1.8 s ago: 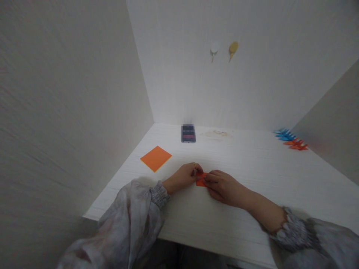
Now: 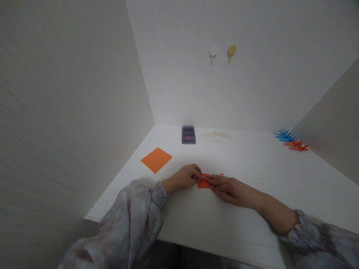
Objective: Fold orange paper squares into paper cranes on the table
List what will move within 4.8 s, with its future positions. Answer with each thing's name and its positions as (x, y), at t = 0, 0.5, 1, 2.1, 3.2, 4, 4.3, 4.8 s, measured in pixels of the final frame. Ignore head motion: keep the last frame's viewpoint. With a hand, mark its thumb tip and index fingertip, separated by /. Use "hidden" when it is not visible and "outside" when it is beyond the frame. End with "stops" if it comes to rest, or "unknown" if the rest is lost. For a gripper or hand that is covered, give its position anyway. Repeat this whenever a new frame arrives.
left hand: (198, 179)/(204, 182) (199, 180)/(205, 182) (199, 180)/(205, 182) (198, 188)/(212, 179) (203, 177)/(205, 176) (198, 180)/(204, 181) stops
right hand: (217, 194)/(208, 197) (220, 191)/(214, 193) (217, 195)/(213, 198) (216, 187)/(210, 185) (212, 179)/(207, 181) (212, 183)/(207, 182) (213, 185)/(206, 185) (216, 184)/(213, 185)

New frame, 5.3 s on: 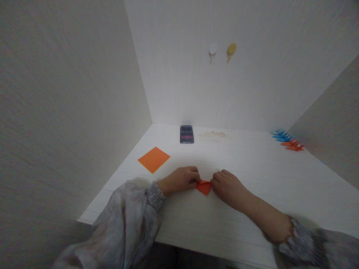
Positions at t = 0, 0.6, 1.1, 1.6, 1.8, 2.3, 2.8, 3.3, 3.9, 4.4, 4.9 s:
left hand: (197, 184)/(201, 184) (199, 183)/(202, 183) (198, 183)/(202, 182) (198, 181)/(200, 180) (197, 180)/(200, 179) (199, 182)/(200, 182) (200, 183)/(198, 182) (198, 183)/(197, 181) (198, 185)/(204, 180) (198, 184)/(203, 180) (203, 189)/(203, 176)
right hand: (213, 183)/(215, 187) (217, 182)/(216, 185) (210, 184)/(206, 184) (208, 186)/(203, 184) (207, 186)/(202, 184) (208, 185)/(202, 182) (208, 184)/(204, 184) (211, 183)/(206, 183) (213, 185)/(207, 186) (215, 185)/(210, 187) (208, 184)/(204, 181)

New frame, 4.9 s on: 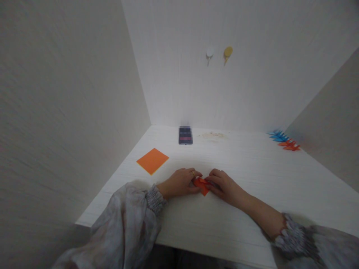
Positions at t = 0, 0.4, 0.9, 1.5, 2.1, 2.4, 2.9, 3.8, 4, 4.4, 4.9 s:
partly folded orange origami paper: (203, 185) (205, 184) (206, 181) (201, 184) (209, 173) (207, 176) (201, 183) (202, 188) stops
left hand: (203, 190)/(203, 177) (204, 190)/(202, 177) (198, 180)/(202, 180) (196, 181)/(204, 184) (204, 178)/(202, 159) (204, 176)/(206, 176) (195, 173)/(196, 169) (197, 183)/(201, 173) (196, 183)/(203, 176) (199, 184)/(205, 179) (199, 185)/(206, 183)
right hand: (207, 185)/(204, 183) (210, 178)/(209, 183) (212, 182)/(207, 179) (207, 189)/(203, 191) (216, 175)/(212, 174) (213, 180)/(209, 181) (204, 189)/(204, 192) (208, 182)/(204, 184) (209, 182)/(204, 185) (206, 185)/(205, 186) (208, 188)/(209, 190)

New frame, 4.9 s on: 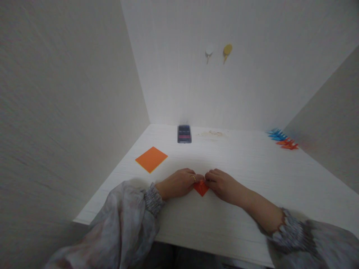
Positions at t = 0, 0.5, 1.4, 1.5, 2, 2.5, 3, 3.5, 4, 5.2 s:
partly folded orange origami paper: (201, 187) (202, 188) (203, 185) (203, 186) (202, 186) (203, 184) (202, 185) (202, 183) (204, 181) (202, 179)
left hand: (198, 183)/(205, 181) (197, 185)/(204, 184) (195, 179)/(200, 181) (196, 180)/(200, 180) (196, 180)/(202, 181) (191, 178)/(197, 180) (190, 179)/(201, 181) (185, 179)/(198, 180) (202, 180)/(201, 165) (203, 173)/(204, 170)
right hand: (207, 185)/(207, 188) (206, 186)/(206, 188) (211, 183)/(208, 185) (211, 183)/(208, 186) (209, 184)/(208, 186) (211, 181)/(208, 184) (208, 184)/(204, 183) (211, 183)/(205, 183) (205, 173)/(202, 176) (205, 181)/(209, 176)

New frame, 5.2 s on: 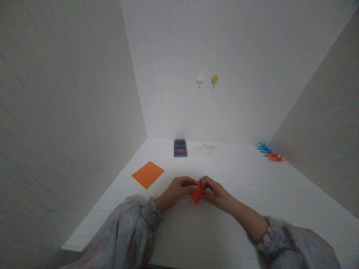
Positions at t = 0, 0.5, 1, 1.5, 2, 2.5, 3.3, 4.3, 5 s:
partly folded orange origami paper: (197, 194) (195, 194) (200, 189) (194, 179) (197, 185) (197, 181) (198, 183) stops
left hand: (197, 188)/(198, 185) (196, 185)/(193, 188) (198, 197)/(196, 185) (197, 184)/(191, 176) (197, 185)/(190, 180) (195, 180)/(189, 176) (196, 185)/(192, 179) (194, 183)/(195, 178) (195, 183)/(196, 180)
right hand: (200, 196)/(203, 191) (200, 195)/(200, 195) (202, 183)/(203, 179) (200, 180)/(203, 172) (200, 184)/(202, 173) (203, 181)/(205, 170) (202, 186)/(203, 180) (202, 186)/(202, 189) (202, 188)/(200, 182)

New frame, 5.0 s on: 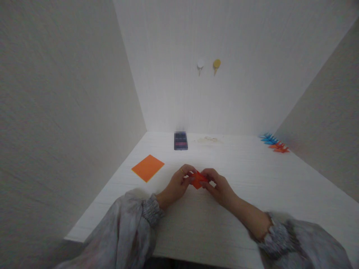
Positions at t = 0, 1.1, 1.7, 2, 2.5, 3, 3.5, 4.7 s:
left hand: (195, 177)/(197, 174) (195, 178)/(198, 174) (196, 186)/(197, 181) (201, 196)/(199, 183) (198, 186)/(196, 183) (192, 189)/(199, 187) (194, 188)/(197, 186) (194, 183)/(201, 175)
right hand: (203, 182)/(201, 176) (203, 186)/(201, 178) (200, 188)/(198, 186) (201, 186)/(199, 185) (203, 186)/(200, 183) (204, 188)/(198, 186) (203, 188)/(196, 185) (204, 187)/(198, 188)

